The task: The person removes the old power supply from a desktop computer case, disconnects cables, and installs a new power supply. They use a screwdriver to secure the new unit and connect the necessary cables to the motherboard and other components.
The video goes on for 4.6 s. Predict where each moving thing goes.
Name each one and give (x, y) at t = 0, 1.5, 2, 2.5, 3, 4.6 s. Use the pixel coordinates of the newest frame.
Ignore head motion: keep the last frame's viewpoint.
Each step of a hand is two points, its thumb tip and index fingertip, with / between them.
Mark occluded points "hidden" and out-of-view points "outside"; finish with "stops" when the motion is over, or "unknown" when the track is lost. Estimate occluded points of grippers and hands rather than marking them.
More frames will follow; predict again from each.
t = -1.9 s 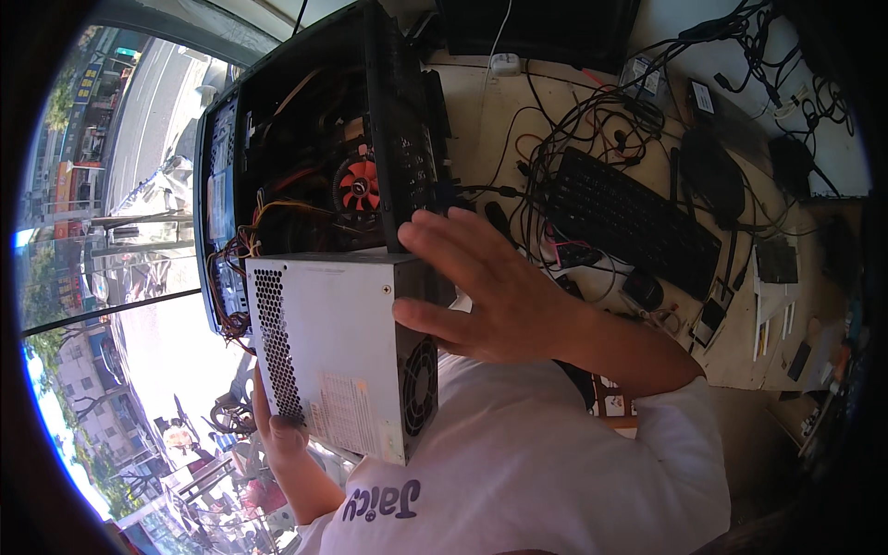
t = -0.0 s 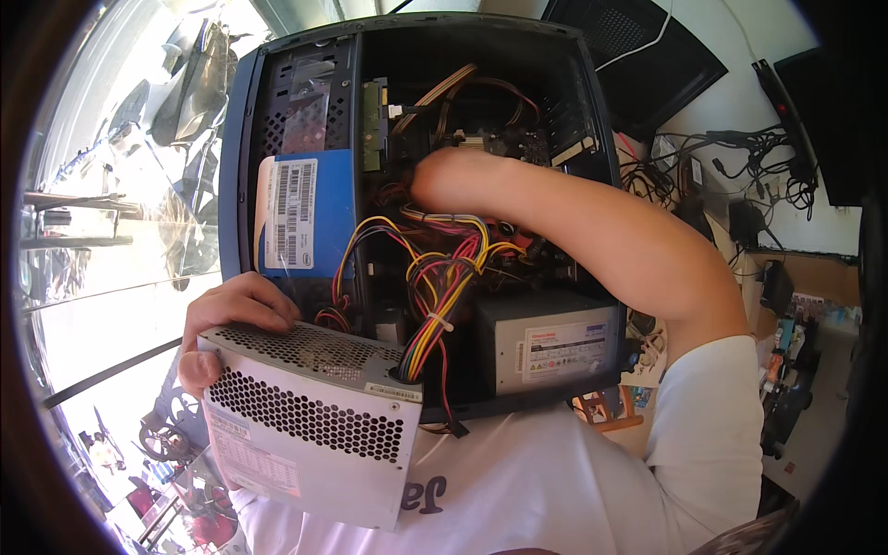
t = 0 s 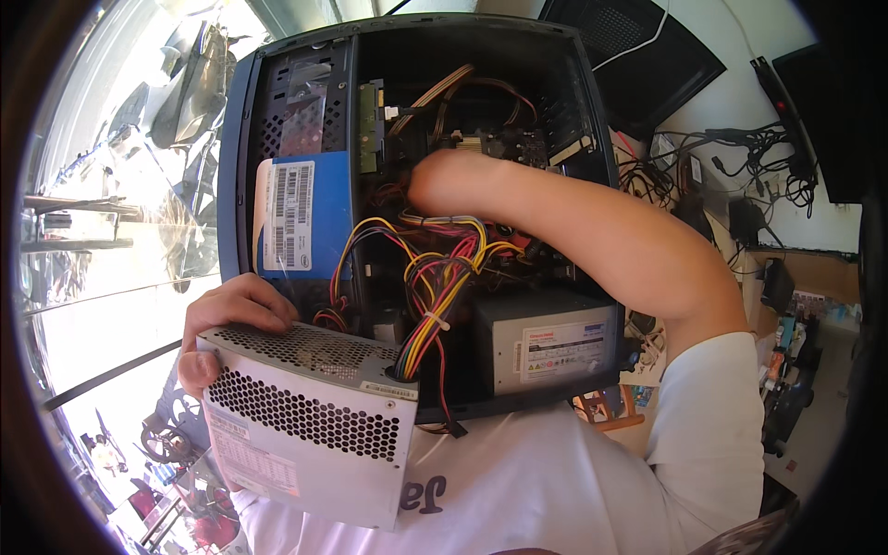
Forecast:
silver power supply with cables: (308, 419) (304, 411) (325, 393) (320, 393) (303, 387) (823, 228)
left hand: (206, 365)/(282, 327) (191, 341)/(277, 317) (204, 336)/(291, 310) (205, 336)/(289, 309) (192, 327)/(277, 304) (199, 423)/(300, 324)
right hand: (438, 203)/(434, 199) (544, 282)/(560, 263) (549, 244)/(548, 238) (547, 248)/(551, 246) (542, 251)/(545, 249) (836, 312)/(837, 276)

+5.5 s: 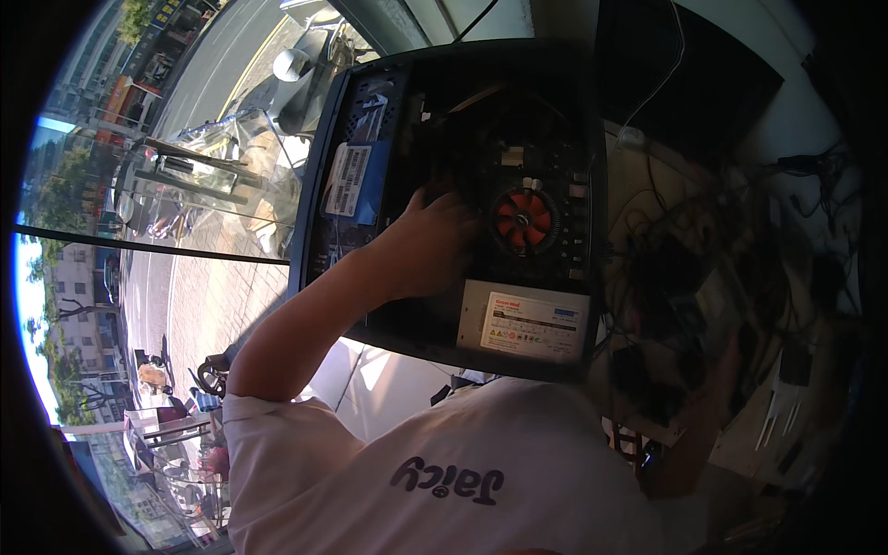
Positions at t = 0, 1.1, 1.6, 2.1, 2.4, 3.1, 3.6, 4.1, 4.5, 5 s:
long screwdriver with black handle: (607, 369) (607, 369) (607, 369) (607, 369) (607, 369) (607, 369) (599, 320) (638, 339) (712, 435) (757, 389)
left hand: (467, 248)/(478, 218) (379, 145)/(378, 137) (380, 138)/(378, 130) (386, 137)/(380, 131) (387, 137)/(380, 130) (353, 123)/(352, 111) (563, 353)/(565, 277) (569, 367)/(587, 272) (575, 357)/(594, 274) (592, 280)/(588, 268)
right hand: (731, 337)/(729, 329) (544, 154)/(548, 157) (455, 235)/(456, 224) (424, 242)/(418, 229) (493, 228)/(478, 218) (720, 300)/(722, 288) (594, 350)/(599, 345) (632, 347)/(636, 329) (702, 403)/(703, 394) (772, 361)/(752, 342)

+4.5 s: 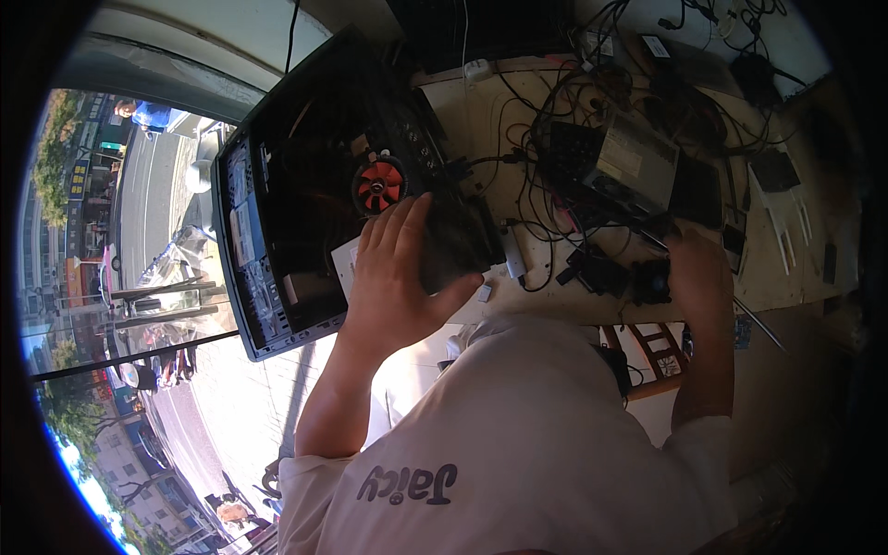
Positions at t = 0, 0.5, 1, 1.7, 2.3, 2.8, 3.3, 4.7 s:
long screwdriver with black handle: (705, 277) (667, 182) (613, 167) (604, 158) (590, 152) (611, 127) hidden (608, 141)
left hand: (469, 275)/(425, 193) (460, 204)/(452, 196) (464, 235)/(452, 192) (447, 240)/(442, 190) (470, 205)/(467, 204) (478, 207)/(476, 205) (479, 196)/(466, 200) (417, 209)/(410, 212)
right hand: (680, 255)/(676, 247) (702, 158)/(667, 156) (675, 150)/(647, 153) (656, 139)/(626, 137) (708, 110)/(677, 91) (737, 66)/(726, 62) unknown

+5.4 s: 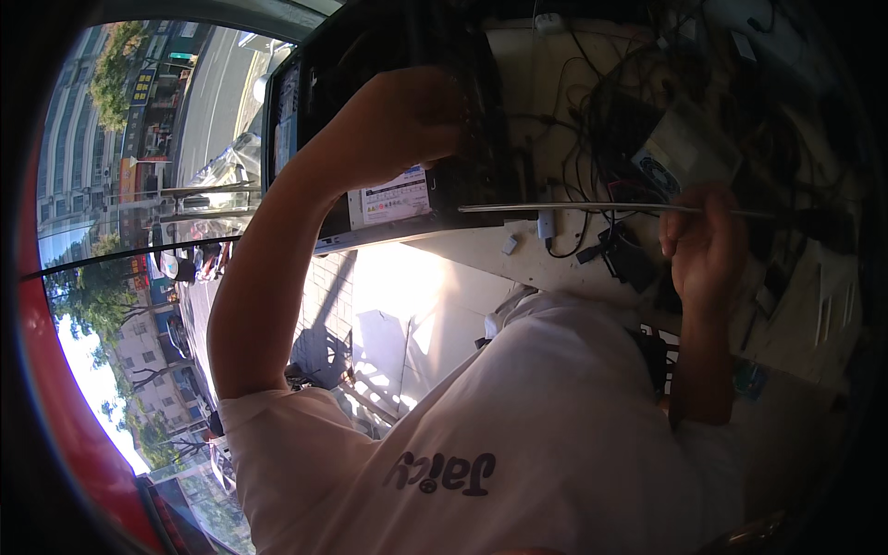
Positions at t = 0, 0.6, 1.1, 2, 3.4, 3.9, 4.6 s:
long screwdriver with black handle: (659, 208) (651, 233) (653, 232) (625, 174) (647, 177) (645, 175) (638, 185)
left hand: (454, 138)/(458, 127) (431, 225)/(444, 206) (471, 220)/(466, 221) (464, 237)/(468, 225) (471, 221)/(466, 219) (473, 224)/(473, 214) (430, 221)/(428, 228)
right hand: (713, 193)/(683, 195) (703, 234)/(677, 228) (709, 218)/(674, 227) (760, 131)/(755, 118) (791, 179)/(781, 160) (770, 160)/(752, 140) (668, 164)/(640, 162)

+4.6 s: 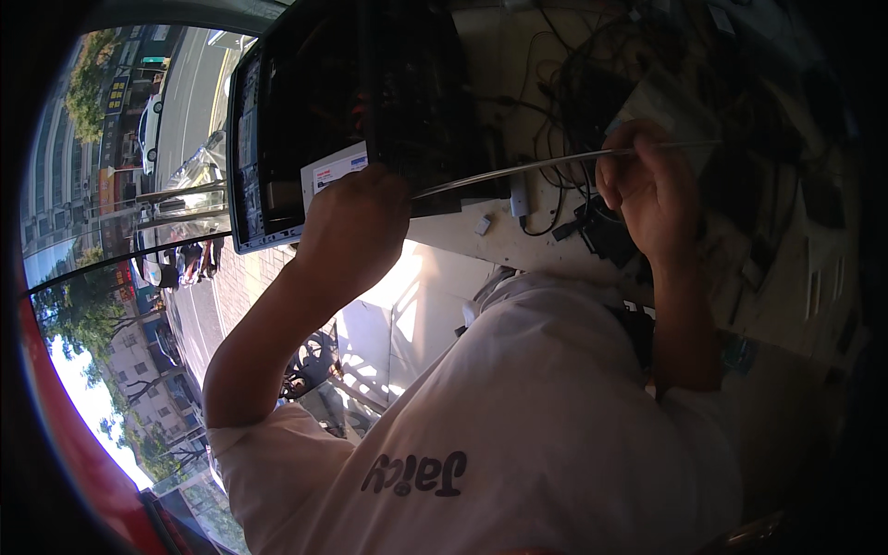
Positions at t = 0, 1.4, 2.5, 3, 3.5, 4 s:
long screwdriver with black handle: (610, 153) (612, 183) (626, 213) (621, 211) (615, 207) (610, 199)
left hand: (392, 203)/(391, 210) (492, 254)/(494, 243) (293, 183)/(297, 199) (292, 183)/(297, 202) (283, 196)/(287, 194) (467, 282)/(461, 290)
right hand: (642, 129)/(611, 129) (625, 173)/(609, 178) (761, 203)/(758, 189) (761, 202)/(750, 195) (706, 205)/(686, 185) (635, 182)/(619, 188)

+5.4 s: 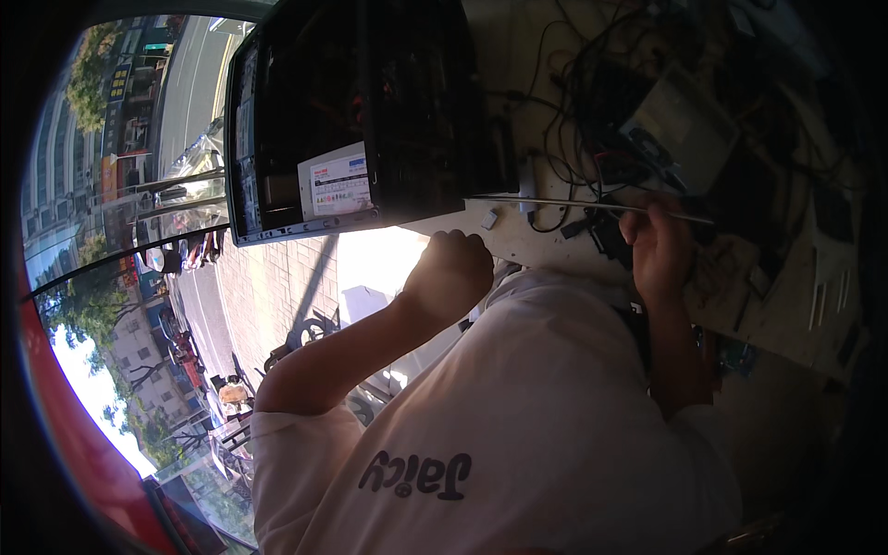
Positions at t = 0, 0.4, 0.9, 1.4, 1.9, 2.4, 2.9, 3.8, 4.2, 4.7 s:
long screwdriver with black handle: (627, 208) (625, 212) (626, 206) (622, 183) (628, 190) (626, 160) stops
left hand: (466, 268)/(464, 268) (467, 279)/(467, 281) (472, 272)/(463, 278) (474, 272)/(464, 278) (464, 228)/(461, 223) (459, 223)/(458, 218) (516, 247)/(518, 252) (493, 136)/(498, 155) stops
right hand: (654, 203)/(638, 200) (650, 205)/(636, 203) (649, 189)/(629, 194) (640, 167)/(623, 168) (642, 184)/(626, 182) (629, 155)/(618, 153) (628, 153)/(615, 151) (712, 157)/(681, 134) (757, 174)/(752, 154) (757, 174)/(760, 157)

